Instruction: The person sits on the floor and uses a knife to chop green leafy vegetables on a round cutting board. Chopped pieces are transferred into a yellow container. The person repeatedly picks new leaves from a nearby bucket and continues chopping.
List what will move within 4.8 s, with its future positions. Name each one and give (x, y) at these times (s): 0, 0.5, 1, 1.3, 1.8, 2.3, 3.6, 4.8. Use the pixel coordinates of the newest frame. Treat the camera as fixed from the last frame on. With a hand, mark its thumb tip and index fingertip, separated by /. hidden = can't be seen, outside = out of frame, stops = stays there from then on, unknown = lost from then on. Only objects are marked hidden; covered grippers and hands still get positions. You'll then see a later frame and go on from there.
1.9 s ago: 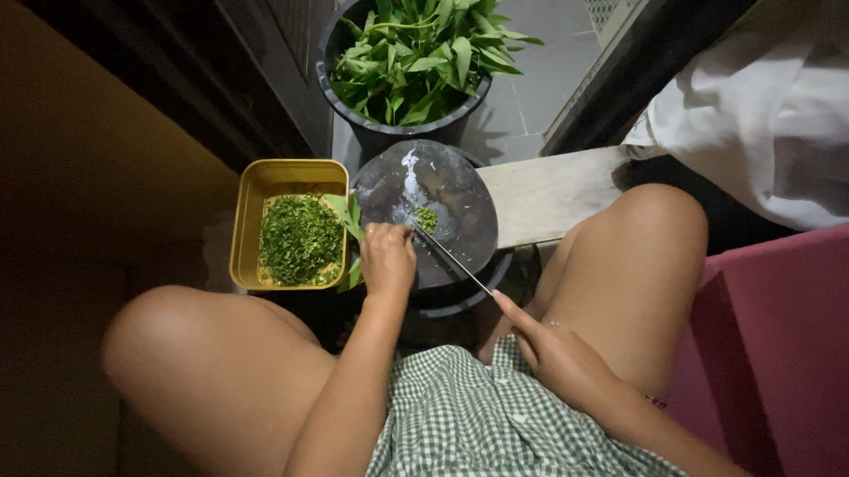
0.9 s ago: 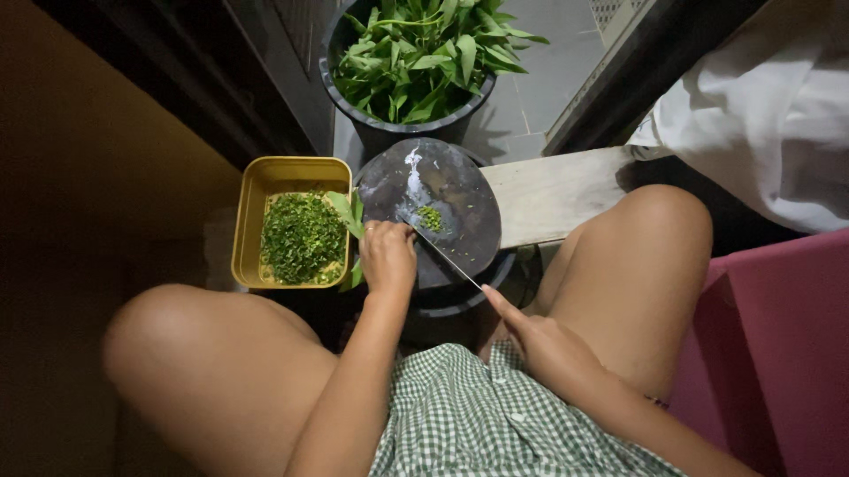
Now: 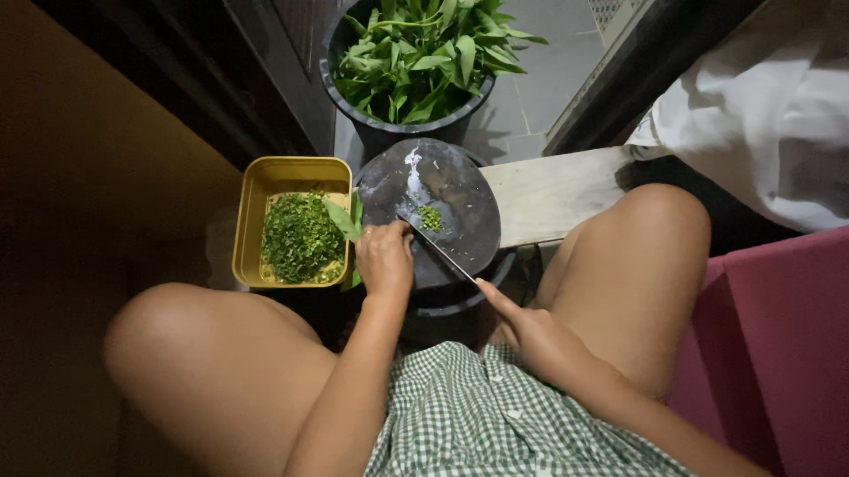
kitchen knife: (452, 262) (459, 269) (446, 257) (460, 264) (450, 259) (460, 268) (471, 264) (475, 265)
right hand: (502, 322)/(484, 274) (520, 338)/(494, 284) (495, 321)/(479, 268) (511, 328)/(492, 277) (500, 321)/(482, 272) (510, 327)/(492, 277) (519, 323)/(502, 270) (523, 327)/(507, 278)

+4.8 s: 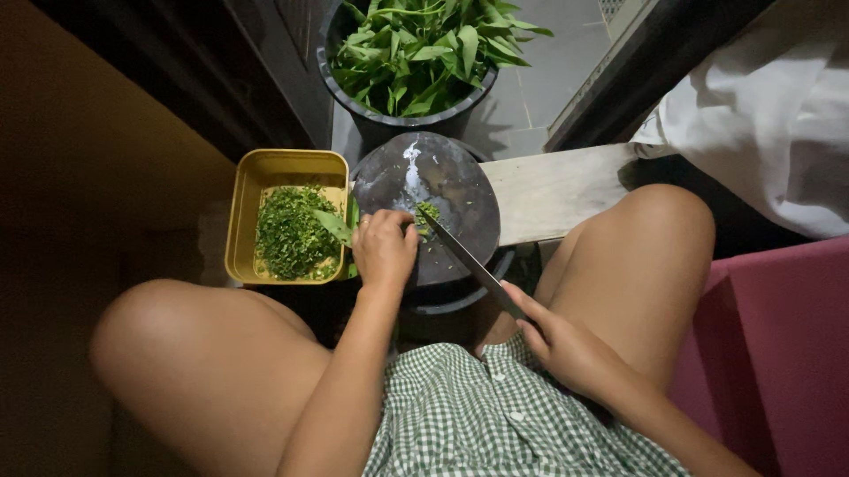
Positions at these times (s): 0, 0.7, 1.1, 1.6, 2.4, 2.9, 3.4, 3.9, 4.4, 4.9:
kitchen knife: (475, 266) (465, 266) (462, 266) (471, 268) (477, 273) (487, 278) (471, 269) (462, 271) (458, 267) (465, 273)
left hand: (413, 228)/(408, 221) (408, 224)/(403, 220) (409, 222)/(404, 223) (406, 220)/(402, 220) (401, 218)/(399, 216) (398, 224)/(392, 214) (405, 236)/(400, 230) (407, 235)/(407, 228) stops
right hand: (523, 330)/(507, 280) (515, 325)/(497, 273) (506, 317)/(486, 268) (508, 316)/(490, 266) (520, 324)/(500, 274) (532, 329)/(512, 285) (524, 334)/(505, 285) (516, 338)/(496, 284) (511, 332)/(491, 280) (519, 342)/(499, 286)

